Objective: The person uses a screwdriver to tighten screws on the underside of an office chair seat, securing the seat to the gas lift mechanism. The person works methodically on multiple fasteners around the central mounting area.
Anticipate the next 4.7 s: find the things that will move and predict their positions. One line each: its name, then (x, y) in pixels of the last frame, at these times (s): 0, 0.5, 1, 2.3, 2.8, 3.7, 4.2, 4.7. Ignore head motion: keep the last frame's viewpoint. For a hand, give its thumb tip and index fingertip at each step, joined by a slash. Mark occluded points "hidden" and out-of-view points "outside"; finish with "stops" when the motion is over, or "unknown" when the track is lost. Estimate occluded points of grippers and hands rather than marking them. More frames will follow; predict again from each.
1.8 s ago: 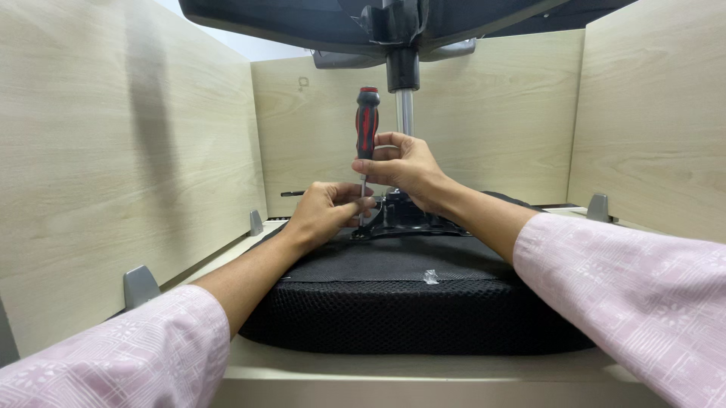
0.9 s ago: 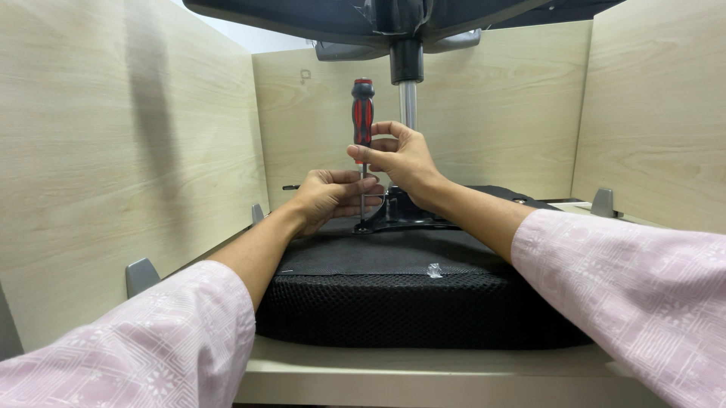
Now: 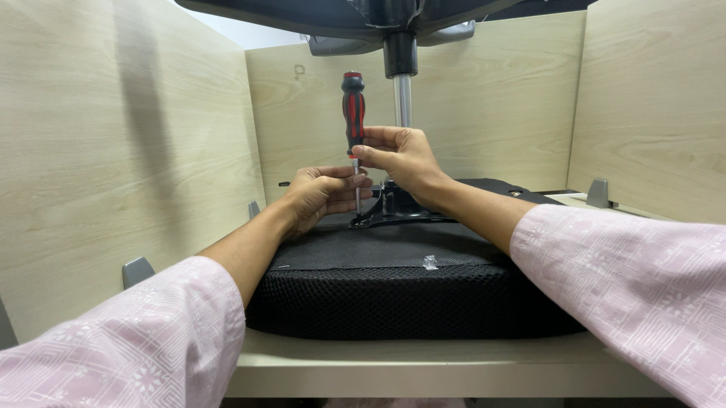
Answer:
left hand: (358, 177)/(362, 171) (362, 182)/(361, 175) (366, 183)/(369, 180) (363, 188)/(371, 190) (363, 183)/(370, 183) (362, 188)/(364, 185) (337, 157)/(331, 157) (344, 179)/(364, 182)
right hand: (358, 151)/(357, 134) (353, 153)/(356, 142) (358, 154)/(366, 140) (361, 147)/(369, 128) (358, 152)/(370, 130) (356, 146)/(358, 136) (358, 151)/(366, 126) (357, 154)/(363, 111)

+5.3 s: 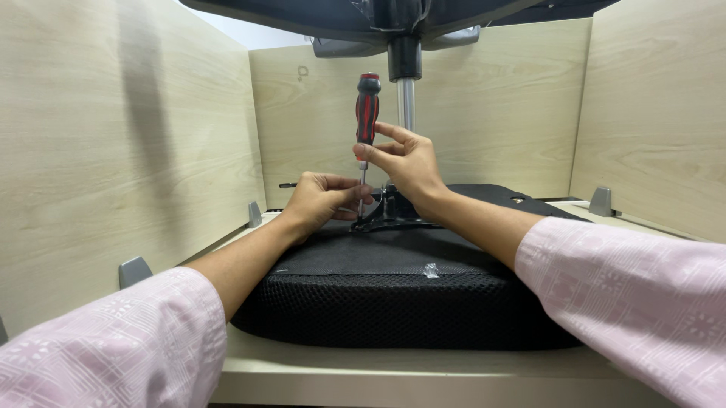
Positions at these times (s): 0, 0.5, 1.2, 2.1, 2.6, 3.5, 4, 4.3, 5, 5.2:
red and black screwdriver: (365, 135) (355, 137) (351, 143) (364, 140) (370, 141) (371, 139) (371, 138) (370, 137) (365, 138) (361, 137)
right hand: (358, 151)/(370, 124) (353, 155)/(351, 140) (353, 156)/(360, 143) (363, 152)/(371, 122) (362, 156)/(371, 133) (362, 149)/(361, 145) (362, 152)/(373, 128) (366, 147)/(368, 137) (361, 156)/(368, 137) (361, 153)/(358, 138)

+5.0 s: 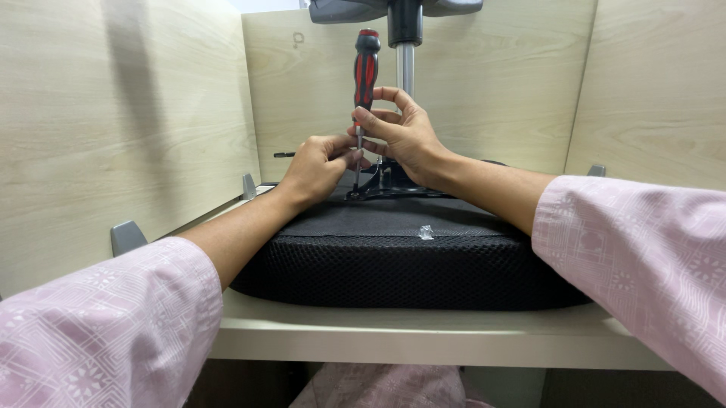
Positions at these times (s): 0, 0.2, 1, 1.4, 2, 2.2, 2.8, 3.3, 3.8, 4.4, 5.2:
right hand: (359, 115)/(367, 96) (359, 111)/(356, 96) (356, 113)/(362, 111) (356, 113)/(363, 96) (364, 108)/(367, 88) (356, 119)/(363, 96) (356, 114)/(362, 88) (362, 112)/(361, 86) (356, 114)/(373, 74) (353, 114)/(357, 92) (365, 106)/(366, 96)

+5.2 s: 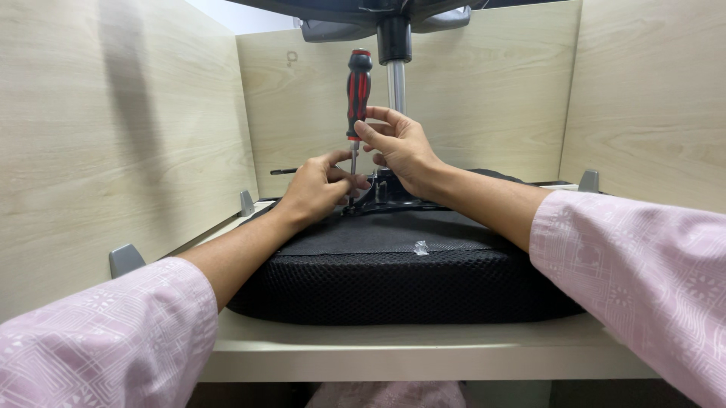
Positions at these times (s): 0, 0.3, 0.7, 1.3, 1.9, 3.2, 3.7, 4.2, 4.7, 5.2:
red and black screwdriver: (356, 114) (354, 113) (354, 112) (363, 115) (352, 115) (355, 115) (345, 118) (340, 117) (345, 115) (352, 117)
left hand: (351, 178)/(357, 153) (350, 169)/(359, 167) (356, 171)/(356, 169) (359, 176)/(359, 163) (359, 178)/(359, 168) (346, 164)/(352, 163) (324, 134)/(315, 151) (330, 113)/(346, 113) (350, 125)/(345, 129) (347, 129)/(352, 128)
right hand: (357, 126)/(357, 117) (362, 120)/(352, 111) (354, 136)/(355, 110) (357, 129)/(366, 112) (356, 131)/(371, 89) (351, 125)/(352, 102) (344, 123)/(345, 106) (342, 121)/(347, 114) (353, 127)/(348, 120) (354, 124)/(358, 122)

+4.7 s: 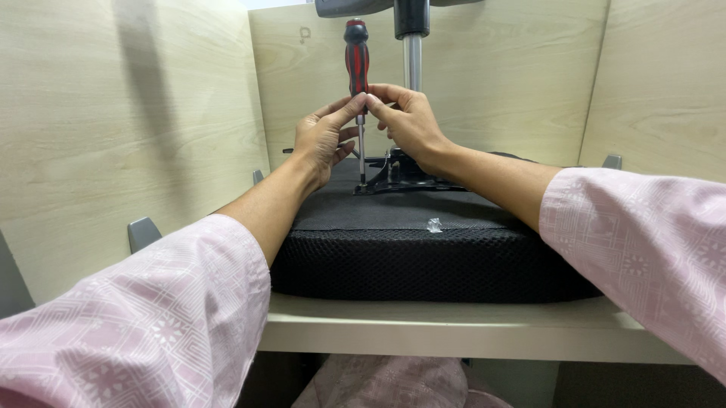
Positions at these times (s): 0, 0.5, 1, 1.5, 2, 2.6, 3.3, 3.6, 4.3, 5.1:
red and black screwdriver: (358, 88) (365, 90) (362, 87) (361, 86) (369, 89) (369, 93) (363, 99) (365, 93) (371, 88) (374, 89)
left hand: (363, 98)/(358, 104) (360, 102)/(364, 102) (355, 99)/(351, 107) (365, 104)/(361, 103) (361, 116)/(364, 104) (363, 176)/(374, 159) (364, 183)/(370, 164) (369, 182)/(368, 169) (372, 173)/(369, 169) (373, 178)/(372, 171)
right hand: (366, 101)/(361, 94) (368, 97)/(371, 96) (366, 96)/(361, 102) (370, 88)/(366, 103) (366, 100)/(367, 94) (362, 102)/(373, 80) (365, 95)/(371, 72) (357, 89)/(369, 65) stops

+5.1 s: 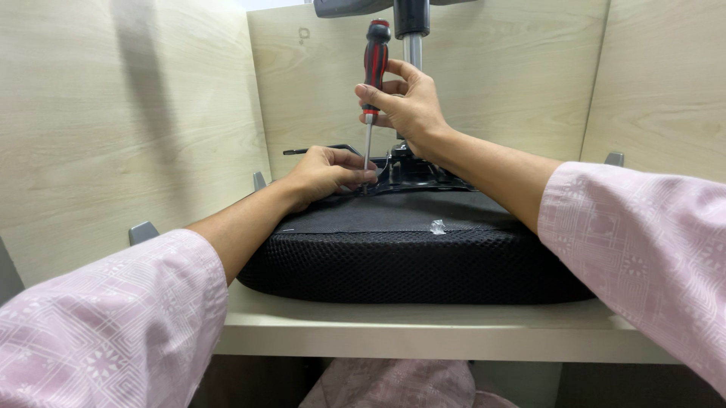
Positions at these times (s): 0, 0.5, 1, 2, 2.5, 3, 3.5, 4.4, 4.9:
red and black screwdriver: (372, 88) (353, 83) (370, 85) (360, 87) (374, 87) (380, 86) (380, 87) (361, 84) (359, 84)
left hand: (372, 178)/(371, 171) (369, 178)/(368, 172) (370, 187)/(366, 173) (358, 183)/(370, 170) (369, 182)/(371, 171) (369, 188)/(369, 175) stops
right hand: (359, 89)/(372, 63) (347, 83)/(338, 81) (368, 84)/(369, 77) (358, 100)/(364, 69) (362, 100)/(361, 85) (364, 95)/(375, 76) (362, 96)/(379, 71) (357, 99)/(366, 74) (355, 104)/(364, 76)

